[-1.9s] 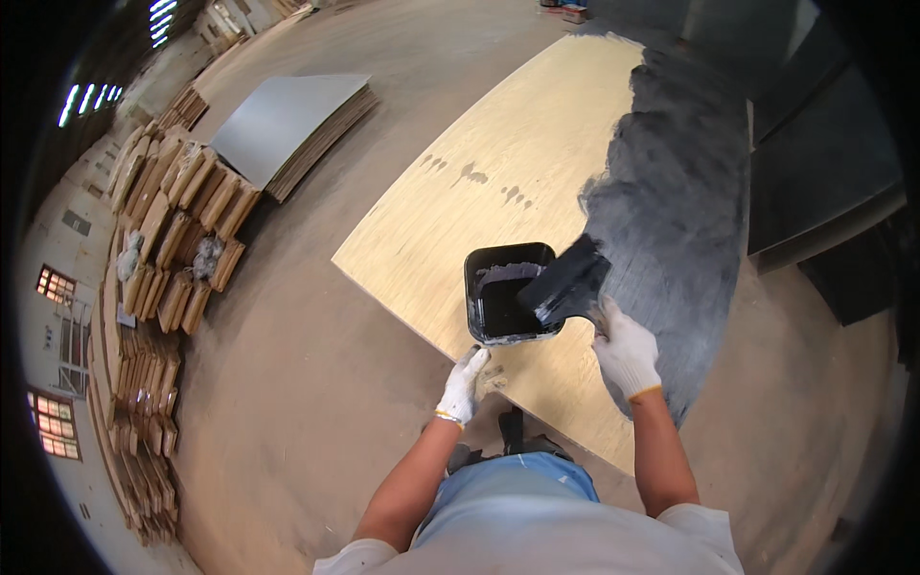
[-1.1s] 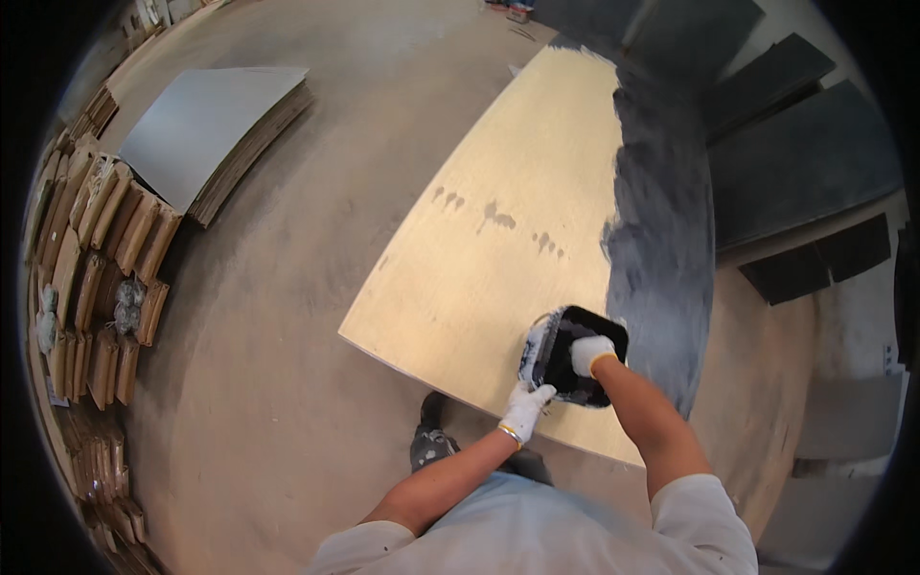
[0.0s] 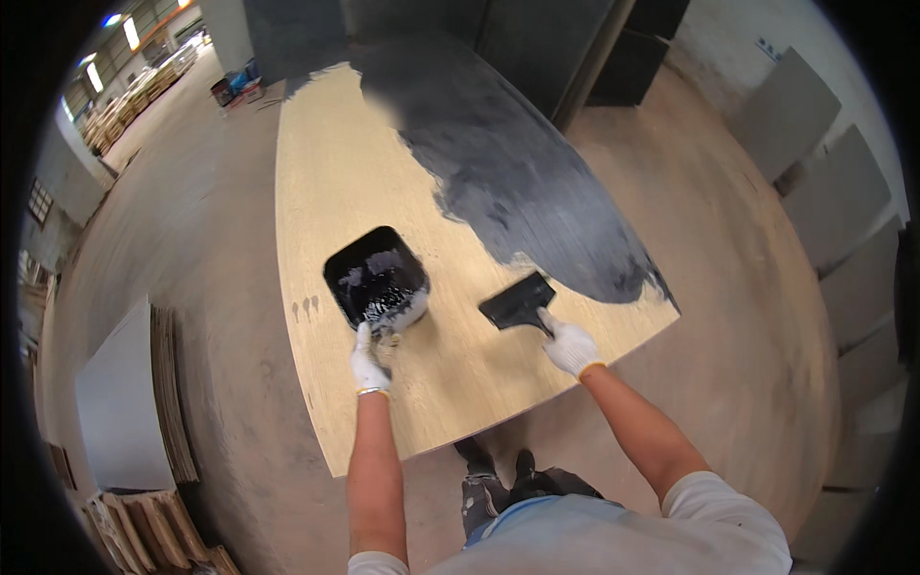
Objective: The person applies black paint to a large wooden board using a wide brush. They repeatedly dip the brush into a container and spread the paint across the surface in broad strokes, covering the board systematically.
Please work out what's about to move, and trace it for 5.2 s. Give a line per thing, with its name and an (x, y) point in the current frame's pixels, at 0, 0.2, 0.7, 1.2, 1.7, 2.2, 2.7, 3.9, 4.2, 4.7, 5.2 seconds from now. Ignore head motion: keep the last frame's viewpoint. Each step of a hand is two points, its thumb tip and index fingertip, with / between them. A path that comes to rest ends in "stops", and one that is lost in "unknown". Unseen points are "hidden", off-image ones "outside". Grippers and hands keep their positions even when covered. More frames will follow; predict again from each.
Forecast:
wide black paint brush: (520, 303) (539, 368) (576, 312) (564, 373) (650, 297) (662, 322) (656, 332) (626, 362) (567, 396) (514, 419) (532, 414)
left hand: (361, 325)/(372, 323) (364, 361)/(366, 358) (390, 472)/(371, 468) (377, 439)/(367, 451) (373, 436)/(363, 450) (370, 436)/(359, 450) (372, 441)/(364, 453) (378, 436)/(365, 449) (377, 434)/(362, 449) (389, 428)/(372, 441) (377, 446)/(360, 437)
right hand: (549, 339)/(543, 310) (562, 403)/(559, 377) (593, 336)/(591, 324) (583, 403)/(576, 384) (663, 320)/(659, 303) (668, 349)/(670, 331) (664, 361)/(664, 342) (641, 395)/(638, 373) (579, 434)/(578, 409) (532, 450)/(526, 430) (539, 457)/(540, 431)

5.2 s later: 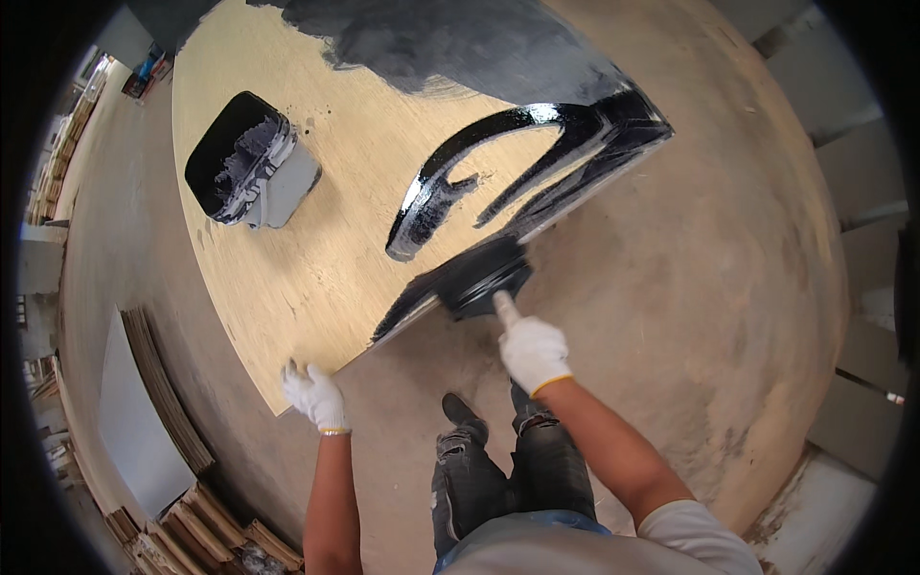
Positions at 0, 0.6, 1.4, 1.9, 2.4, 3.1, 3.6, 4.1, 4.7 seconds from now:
wide black paint brush: (486, 277) (488, 273) (655, 148) (648, 123) (599, 101) (608, 102) (564, 179) (496, 138) (471, 161)
left hand: (309, 367)/(289, 362) (297, 258)/(281, 267) (291, 268)/(276, 276) (295, 261)/(278, 273) (297, 267)/(283, 272) (305, 264)/(289, 267) (311, 261)/(289, 265) stops
right hand: (509, 338)/(503, 300) (525, 323)/(515, 285) (680, 178)/(672, 158) (670, 154)/(661, 133) (629, 129)/(615, 110) (640, 131)/(626, 110) (606, 213)/(585, 184) (538, 163)/(520, 139) (517, 173)/(489, 150)

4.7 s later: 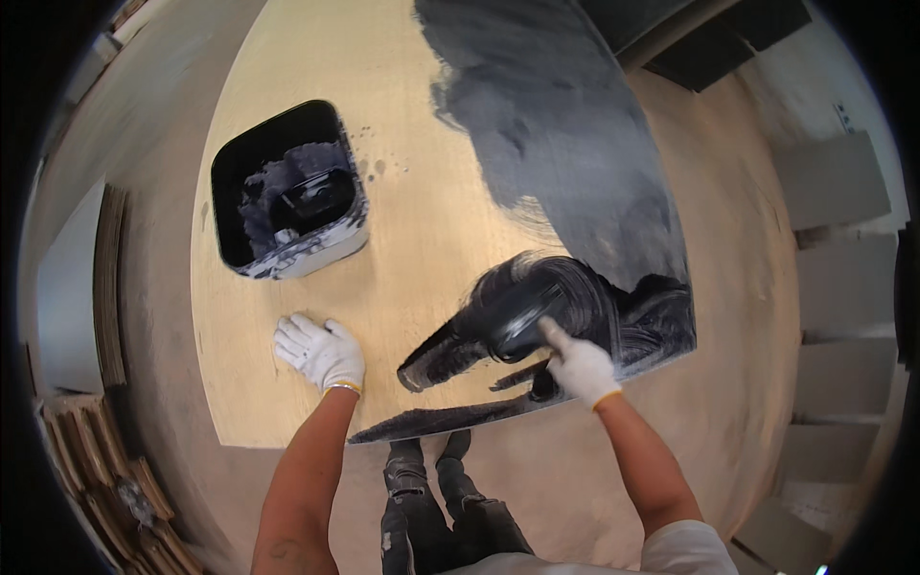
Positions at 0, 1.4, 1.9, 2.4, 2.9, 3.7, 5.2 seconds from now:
wide black paint brush: (523, 316) (550, 267) (576, 285) (544, 284) (582, 336) (543, 379) (459, 316)
left hand: (324, 324)/(295, 316) (331, 322)/(299, 313) (330, 321)/(298, 311) (325, 320)/(297, 312) (323, 322)/(292, 314) (332, 318)/(298, 310) (274, 279)/(255, 255)
right hand: (557, 355)/(545, 316) (586, 315)/(578, 280) (592, 329)/(593, 293) (569, 333)/(570, 297) (599, 384)/(600, 348) (543, 438)/(547, 399) (460, 377)/(473, 336)

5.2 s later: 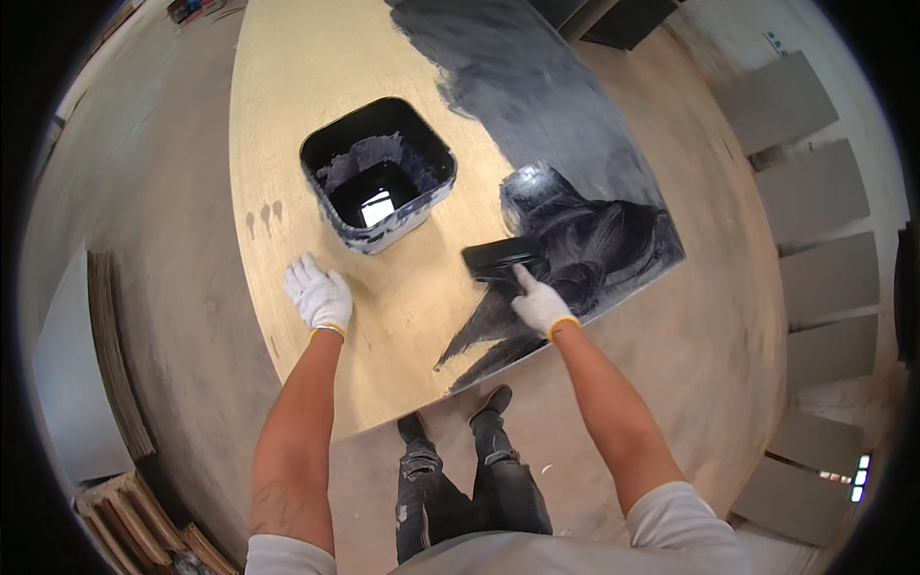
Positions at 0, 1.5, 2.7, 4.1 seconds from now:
wide black paint brush: (506, 262) (465, 229) (477, 259) (588, 223)
left hand: (331, 275)/(306, 257) (331, 281)/(295, 267) (316, 278)/(290, 275) (303, 282)/(285, 280)
right hand: (521, 309)/(519, 276) (502, 254)/(488, 225) (502, 305)/(486, 273) (623, 249)/(597, 228)

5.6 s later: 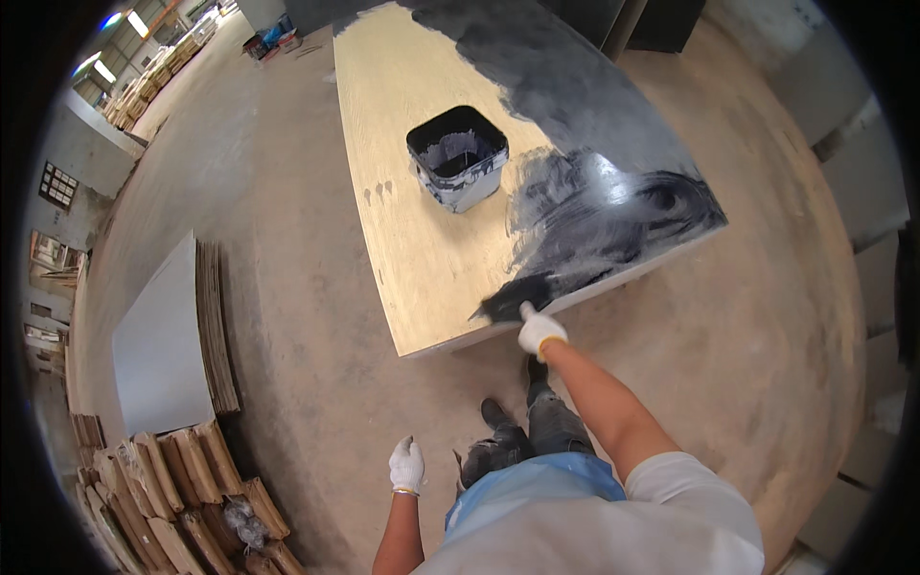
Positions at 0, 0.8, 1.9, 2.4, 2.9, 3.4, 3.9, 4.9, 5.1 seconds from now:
wide black paint brush: (517, 299) (478, 331) (464, 335) (435, 350) (435, 353) (497, 334) (535, 325) (540, 311) (450, 331)
left hand: (417, 444)/(413, 439) (492, 351)/(499, 361) (476, 358)/(469, 376) (444, 374)/(439, 392) (445, 380)/(440, 397) (511, 356)/(505, 374) (543, 347)/(533, 365) (544, 337)/(535, 353) (467, 347)/(464, 364)
right hand: (535, 324)/(534, 304) (528, 375)/(514, 355) (652, 333)/(643, 323) (648, 323)/(639, 311) (645, 328)/(635, 315) (642, 330)/(631, 319) (684, 315)/(673, 304) (665, 316)/(653, 305) (665, 315)/(654, 304)

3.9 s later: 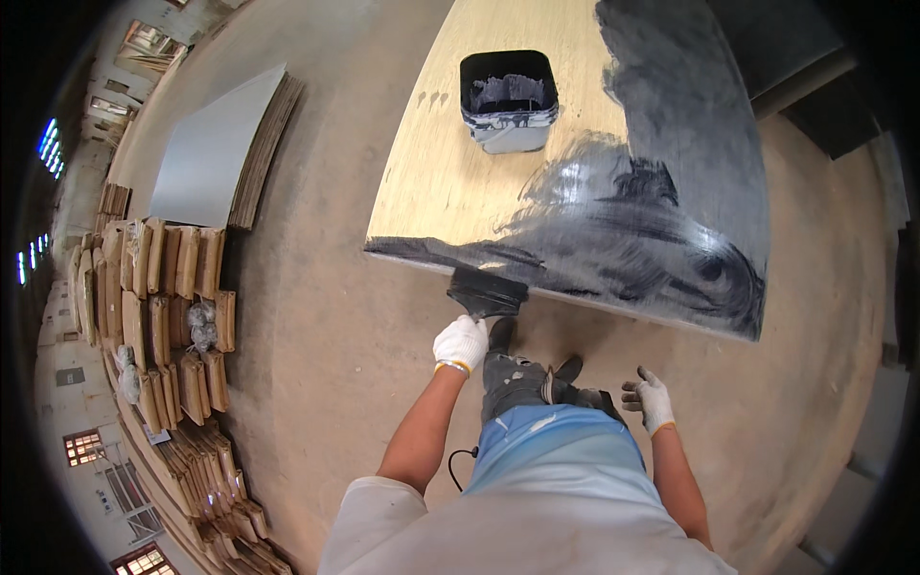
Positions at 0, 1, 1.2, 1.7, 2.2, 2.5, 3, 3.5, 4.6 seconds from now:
wide black paint brush: (487, 293) (500, 284) (413, 253) (506, 271) (497, 242) (498, 253) (416, 235) (393, 241) (415, 212)
left hand: (479, 318)/(463, 328) (487, 310)/(474, 318) (417, 275)/(410, 288) (492, 295)/(481, 307) (490, 266)/(482, 278) (485, 277)/(478, 286) (417, 261)/(413, 272) (397, 261)/(394, 273) (417, 231)/(413, 246)
right hand: (640, 386)/(641, 367) (619, 373)/(620, 354) (619, 372)/(621, 353) (603, 388)/(606, 371) (619, 404)/(625, 390) (614, 402)/(621, 387) (605, 384)/(611, 369) (596, 374)/(604, 357) (587, 371)/(596, 355)

